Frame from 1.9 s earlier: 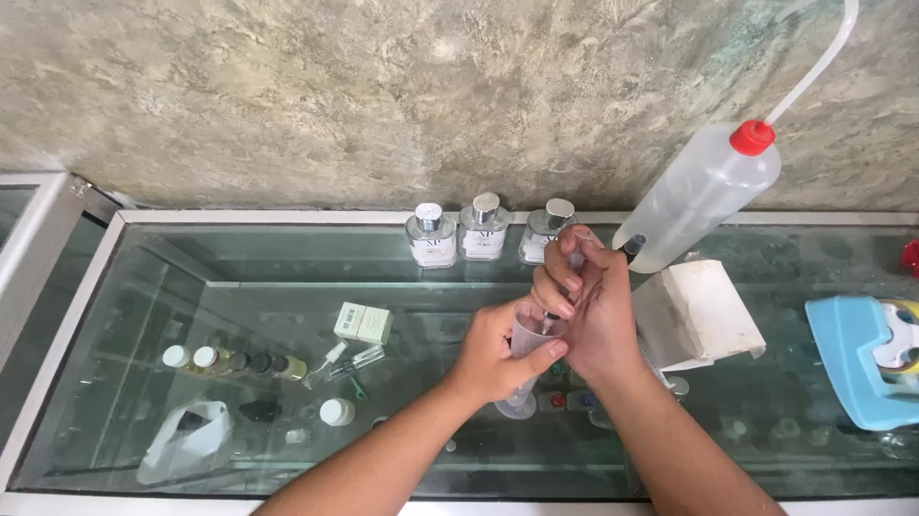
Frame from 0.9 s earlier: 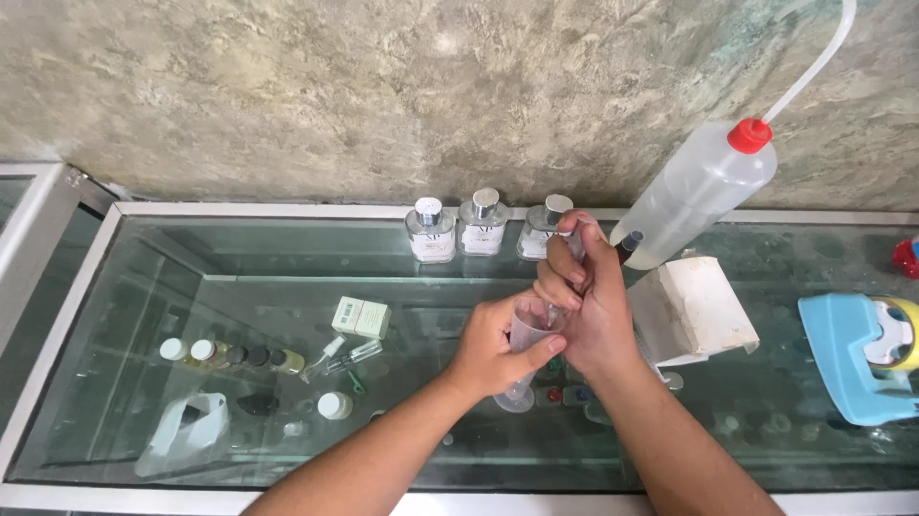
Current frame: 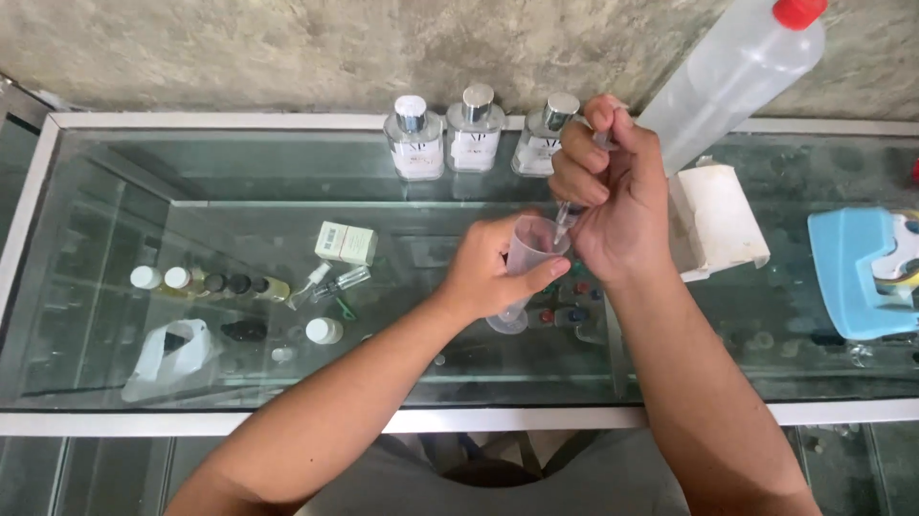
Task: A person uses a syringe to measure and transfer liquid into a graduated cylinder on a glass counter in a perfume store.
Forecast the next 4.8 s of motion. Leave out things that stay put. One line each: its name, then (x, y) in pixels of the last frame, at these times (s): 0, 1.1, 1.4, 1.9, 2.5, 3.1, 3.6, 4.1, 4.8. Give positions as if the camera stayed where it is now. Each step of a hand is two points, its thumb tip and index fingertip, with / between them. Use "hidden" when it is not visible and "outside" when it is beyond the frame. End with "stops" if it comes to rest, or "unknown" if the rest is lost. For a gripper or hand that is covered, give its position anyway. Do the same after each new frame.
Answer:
clear plastic syringe with needle: (586, 172) (621, 176) (648, 175) (635, 185) (599, 169) (587, 183) (609, 175) (637, 174) (635, 191)
left hand: (570, 255)/(546, 257) (572, 270)/(547, 262) (571, 272)/(555, 260) (571, 273)/(551, 262) (568, 267)/(548, 261) (570, 270)/(544, 264) (573, 276)/(549, 263) stops
right hand: (622, 111)/(602, 123) (701, 113)/(613, 131) (732, 122)/(662, 151) (671, 134)/(663, 133) (636, 118)/(615, 123) (625, 127)/(593, 127) (662, 116)/(619, 181) (713, 111)/(648, 183) (690, 133)/(668, 165)

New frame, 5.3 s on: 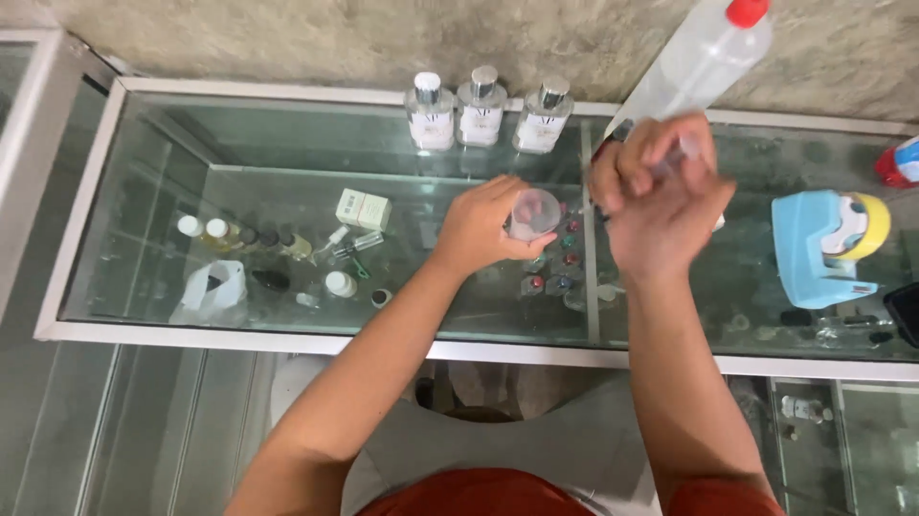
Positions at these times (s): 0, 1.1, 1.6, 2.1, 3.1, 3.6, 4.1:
clear plastic syringe with needle: (653, 169) (552, 274) (569, 276) (584, 266) (630, 276) (584, 266) (576, 262)
left hand: (552, 238)/(525, 214) (534, 184)/(559, 206) (550, 180)/(575, 201) (588, 167)/(598, 228) (655, 271)/(688, 283) (438, 280)/(436, 233) (443, 276)/(432, 229)
right hand: (684, 153)/(653, 165) (554, 358)/(551, 347) (573, 353)/(572, 347) (585, 366)/(582, 351) (621, 356)/(621, 346) (587, 311)/(579, 304) (576, 310)/(568, 298)

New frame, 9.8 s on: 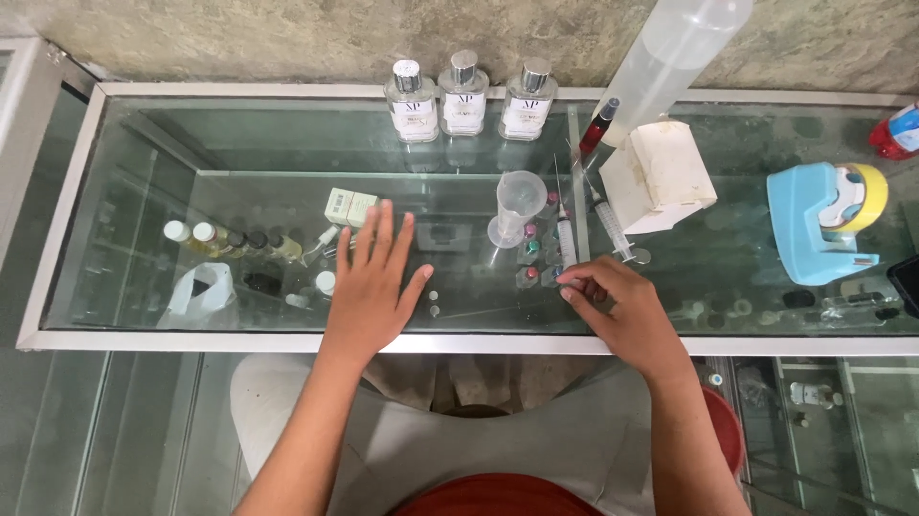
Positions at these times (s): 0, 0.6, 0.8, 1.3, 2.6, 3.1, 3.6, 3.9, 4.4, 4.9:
clear plastic graduated cylinder: (515, 208) (515, 205) (524, 191) (527, 184) (521, 199) stops
clear plastic syringe with needle: (567, 244) (604, 260) (637, 219) (676, 43) (562, 105) (556, 105) (561, 109) (563, 108) (583, 110) (579, 114)
left hand: (431, 269)/(412, 219) (526, 239)/(514, 218) (524, 231)/(503, 220) (516, 224)/(500, 211) (525, 220)/(519, 196) (523, 214)/(513, 195) (524, 217)/(517, 193) (526, 217)/(519, 193) (522, 219)/(520, 194) (525, 220)/(527, 189)
right hand: (567, 295)/(560, 281) (613, 285)/(605, 271) (665, 221)/(651, 211) outside (592, 52)/(565, 54) (578, 52)/(552, 83) (585, 54)/(568, 67) (598, 50)/(573, 62) (619, 53)/(601, 73) (618, 52)/(603, 68)

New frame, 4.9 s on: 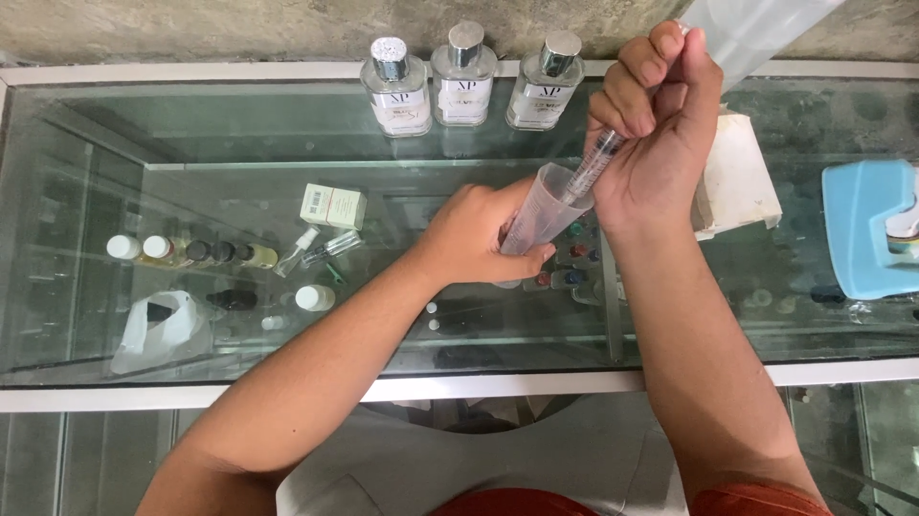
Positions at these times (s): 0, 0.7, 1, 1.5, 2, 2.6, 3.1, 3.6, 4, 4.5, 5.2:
clear plastic syringe with needle: (625, 118) (644, 111) (649, 108) (657, 111) (676, 118) (663, 135) (656, 136) (603, 103) (608, 105) (606, 109) (624, 106)
right hand: (696, 37)/(670, 59) (738, 37)/(684, 60) (739, 28)/(705, 51) (757, 38)/(716, 51) (799, 57)/(706, 78) (743, 58)/(724, 66) (702, 56)/(730, 54) (645, 53)/(620, 38) (646, 51)/(622, 42) (653, 51)/(631, 62) (689, 45)/(633, 37)

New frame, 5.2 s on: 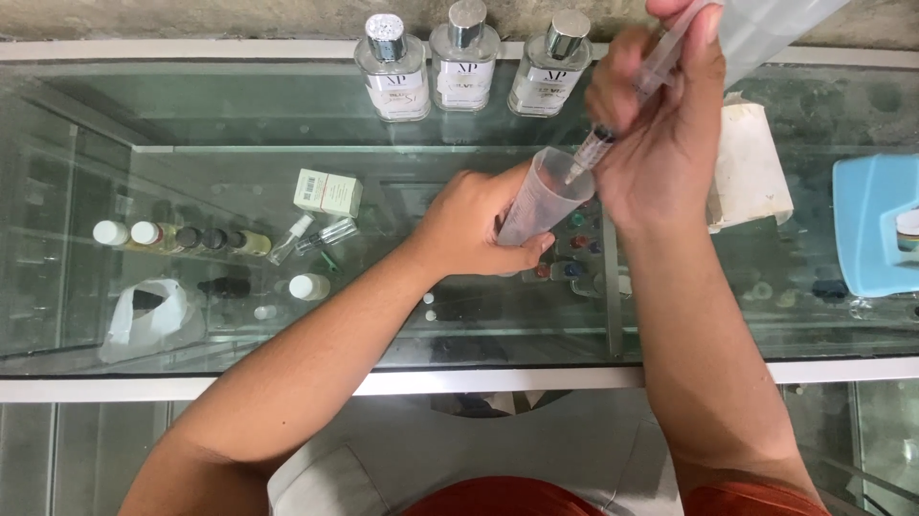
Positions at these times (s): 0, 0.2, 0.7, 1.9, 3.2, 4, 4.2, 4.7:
clear plastic syringe with needle: (638, 92) (640, 94) (636, 104) (638, 101) (680, 108) (687, 119) (685, 122) (673, 128)
right hand: (712, 25)/(651, 16) (709, 20)/(654, 20) (715, 21)/(677, 28) (716, 16)/(682, 20) (799, 44)/(719, 14) (803, 48)/(743, 56) (788, 52)/(750, 54) (750, 46)/(749, 70)

